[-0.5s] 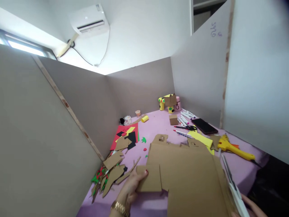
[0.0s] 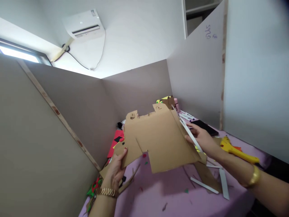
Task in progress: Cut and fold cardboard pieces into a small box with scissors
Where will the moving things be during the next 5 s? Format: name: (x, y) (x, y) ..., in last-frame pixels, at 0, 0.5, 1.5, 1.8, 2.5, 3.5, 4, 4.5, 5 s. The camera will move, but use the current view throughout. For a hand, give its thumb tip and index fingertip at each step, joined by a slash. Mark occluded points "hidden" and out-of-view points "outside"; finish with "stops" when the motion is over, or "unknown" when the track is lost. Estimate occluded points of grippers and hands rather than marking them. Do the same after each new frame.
white-handled scissors: (187, 130) (175, 144) (178, 145) stops
large brown cardboard sheet: (160, 137) (157, 149) stops
small rectangular cardboard piece: (124, 153) (136, 162) (166, 185) (167, 186) (197, 153) (166, 188) (166, 189) (161, 190) (169, 184)
left hand: (129, 150)/(128, 146) (137, 157)/(135, 155) (165, 184)/(163, 182) (164, 184)/(163, 184) (185, 208)/(173, 184) (154, 179)/(157, 186) (154, 181)/(157, 187) (155, 181)/(158, 188) (151, 193)/(147, 184)
right hand: (185, 136)/(184, 126) (184, 149)/(176, 141) (178, 182)/(172, 177) (177, 183)/(173, 181) (203, 161)/(204, 163) (179, 188)/(176, 171) (176, 195)/(179, 168) (170, 188)/(165, 190) (175, 182)/(170, 182)

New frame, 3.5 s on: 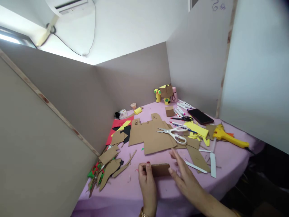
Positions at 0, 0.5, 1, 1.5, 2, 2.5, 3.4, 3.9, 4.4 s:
small rectangular cardboard piece: (158, 170) (158, 171) (154, 171) (161, 166) (148, 198) (147, 175) (148, 178) stops
left hand: (148, 163)/(151, 169) (148, 164)/(151, 169) (149, 165)/(151, 170) (144, 175)/(142, 167) (147, 192)/(147, 187) (139, 183)/(146, 172) (141, 183)/(146, 171) (144, 181)/(148, 169) (142, 185)/(147, 171)
right hand: (170, 170)/(169, 155) (167, 175)/(171, 153) (162, 170)/(158, 171) (166, 165)/(162, 165) (184, 205)/(181, 207) (194, 176)/(185, 168) (193, 169)/(188, 162) (194, 170)/(189, 163) (188, 163)/(183, 156)

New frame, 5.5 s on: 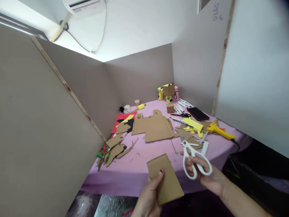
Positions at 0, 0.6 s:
white-handled scissors: (191, 154) (194, 179)
small rectangular cardboard piece: (165, 178) (182, 214)
left hand: (163, 171)/(164, 170) (187, 211)/(190, 200)
right hand: (189, 157)/(181, 155) (190, 201)/(185, 175)

